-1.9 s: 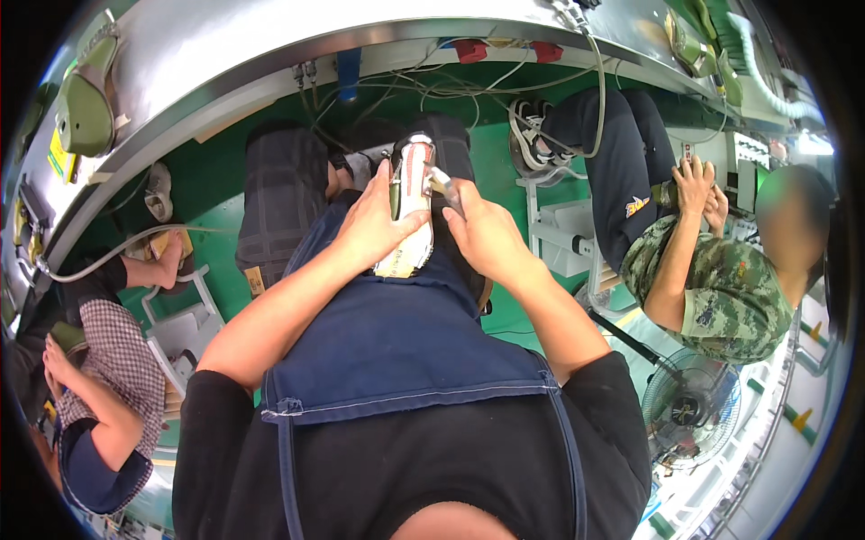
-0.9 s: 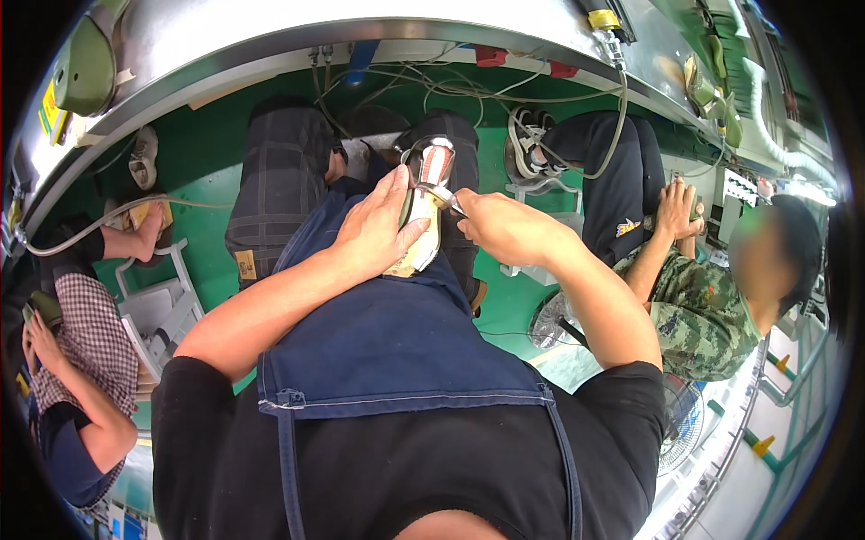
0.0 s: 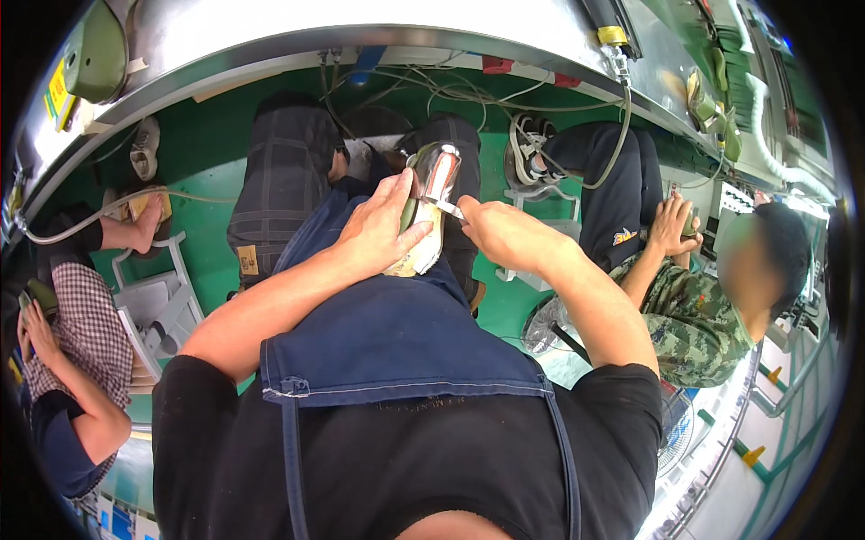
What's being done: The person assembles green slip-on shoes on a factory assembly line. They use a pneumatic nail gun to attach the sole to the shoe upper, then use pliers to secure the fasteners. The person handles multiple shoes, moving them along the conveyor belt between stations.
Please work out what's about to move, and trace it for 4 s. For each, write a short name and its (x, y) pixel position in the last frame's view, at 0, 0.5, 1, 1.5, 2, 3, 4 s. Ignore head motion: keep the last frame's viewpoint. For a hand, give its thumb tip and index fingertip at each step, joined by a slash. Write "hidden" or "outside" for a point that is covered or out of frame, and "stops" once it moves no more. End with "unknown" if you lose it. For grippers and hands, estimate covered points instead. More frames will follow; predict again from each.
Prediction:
green shoe last with sandal: (424, 211) (421, 207) (414, 208) (408, 213) (410, 215) (404, 237) (406, 229)
yellow-handled pliers: (447, 208) (452, 207) (494, 191) outside (555, 41) hidden hidden
yellow and black pneumatic nail gun: (611, 24) (611, 24) (611, 24) (611, 24) (620, 69) (483, 252) (616, 23)
left hand: (426, 226)/(405, 170) (424, 183)/(426, 174) (420, 184)/(416, 188) (412, 198)/(398, 173) (416, 200)/(402, 174) (413, 224)/(396, 187) (432, 245)/(407, 199)
right hand: (473, 227)/(477, 222) (477, 224)/(480, 216) (507, 208)/(500, 197) outside (598, 81)/(602, 58) (496, 296)/(496, 269) (588, 42)/(627, 28)

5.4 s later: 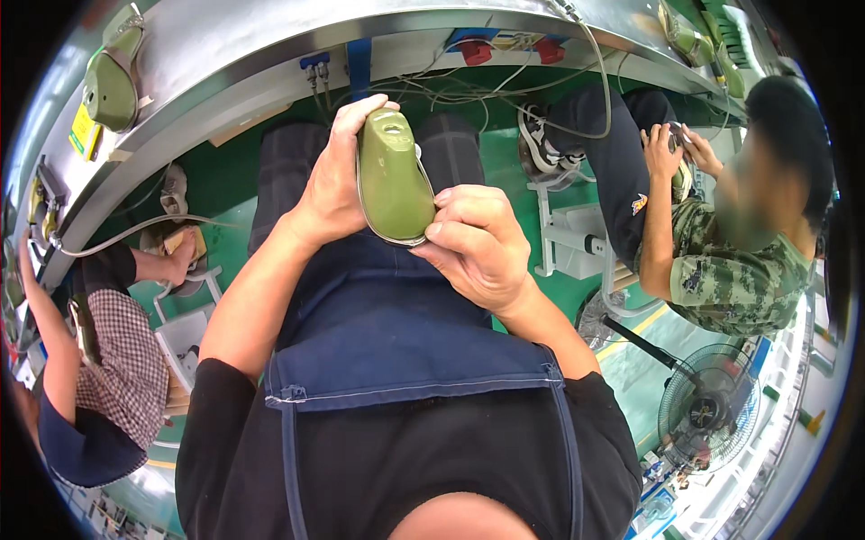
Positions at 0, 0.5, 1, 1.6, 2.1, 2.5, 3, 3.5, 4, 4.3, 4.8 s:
green shoe last with sandal: (395, 178) (395, 195) (397, 195) (399, 181) (394, 157) (401, 160) (416, 180) (420, 184) (412, 195) (408, 196) (399, 196)
left hand: (411, 183)/(385, 96) (408, 192)/(391, 114) (409, 189)/(389, 114) (408, 181)/(391, 106) (392, 156)/(363, 92) (406, 163)/(375, 92) (428, 183)/(405, 96) (432, 194)/(415, 105) (420, 234)/(414, 164) (421, 230)/(407, 167) (387, 162)/(405, 141)
right hand: (410, 248)/(431, 231) (412, 264)/(425, 255) (409, 266)/(423, 257) (410, 251)/(421, 246) (421, 217)/(433, 217) (422, 220)/(437, 222) (437, 232)/(456, 224) (444, 235)/(456, 231) (439, 176)/(443, 166) (427, 177)/(438, 164) (409, 208)/(425, 156)

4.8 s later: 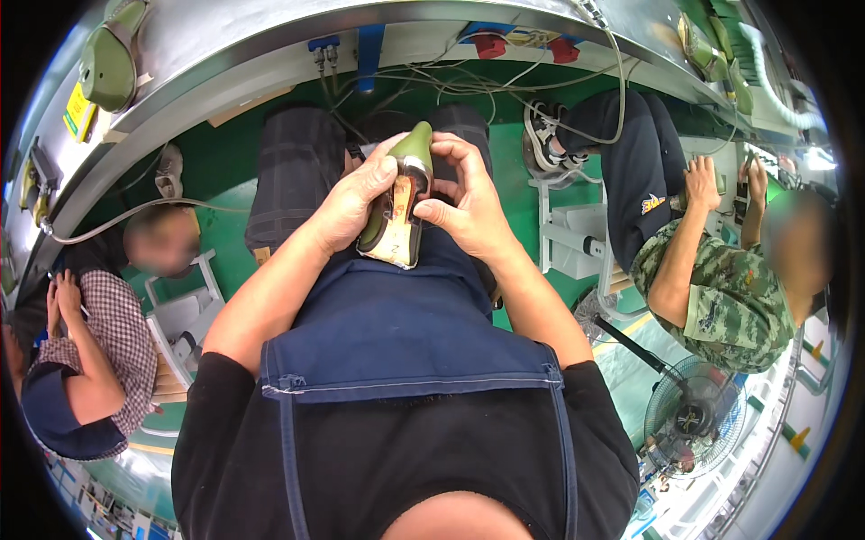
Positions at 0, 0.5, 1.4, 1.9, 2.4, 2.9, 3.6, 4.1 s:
green shoe last with sandal: (401, 194) (409, 196) (256, 155) outside hidden hidden hidden hidden
green shoe last with sandal: (111, 62) (111, 62) (111, 62) (111, 62) outside hidden hidden hidden
left hand: (391, 159)/(411, 134) (415, 201)/(408, 146) (340, 155)/(325, 59) (135, 66)/(76, 64) outside outside unknown
right hand: (412, 208)/(432, 152) (406, 216)/(418, 145) (341, 287)/(383, 93) (225, 39)/outside outside outside outside outside

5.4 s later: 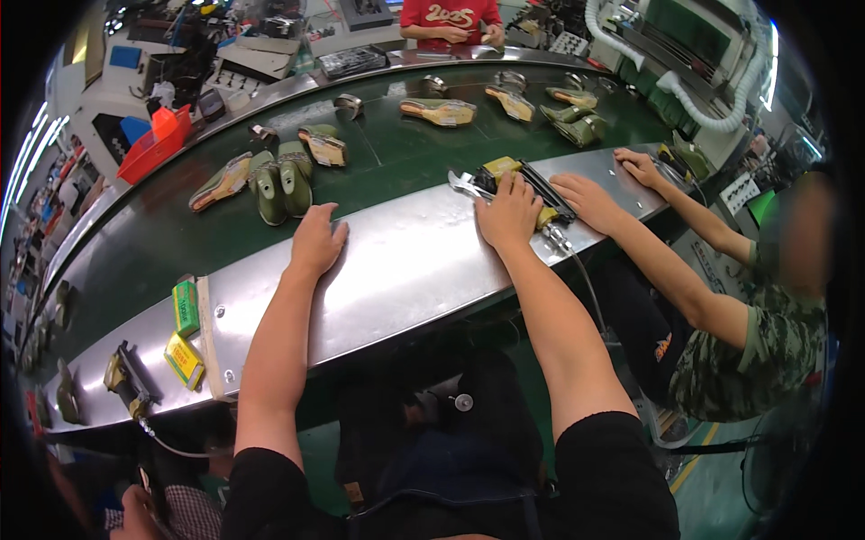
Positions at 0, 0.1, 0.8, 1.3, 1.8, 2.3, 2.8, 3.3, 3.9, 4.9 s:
green shoe last with sandal: (438, 111) (438, 111) (438, 111) (438, 111) (438, 111) (438, 111) (438, 111) (408, 114) (396, 122) (385, 223)
left hand: (346, 225)/(335, 205) (345, 224)/(335, 205) (319, 222)/(316, 204) (311, 215)/(309, 201) (340, 221)/(338, 204) (370, 229)/(370, 205) (319, 171)/(319, 170) (329, 169)/(328, 170) (308, 164)/(321, 170) (391, 188)/(390, 178)
right hand: (482, 200)/(512, 173) (482, 199)/(512, 173) (476, 192)/(498, 169) (466, 191)/(498, 168) (468, 191)/(499, 167) (476, 196)/(510, 170) (458, 194)/(471, 154) (423, 123)/(441, 101) (414, 136)/(417, 137) (414, 104)/(422, 89)

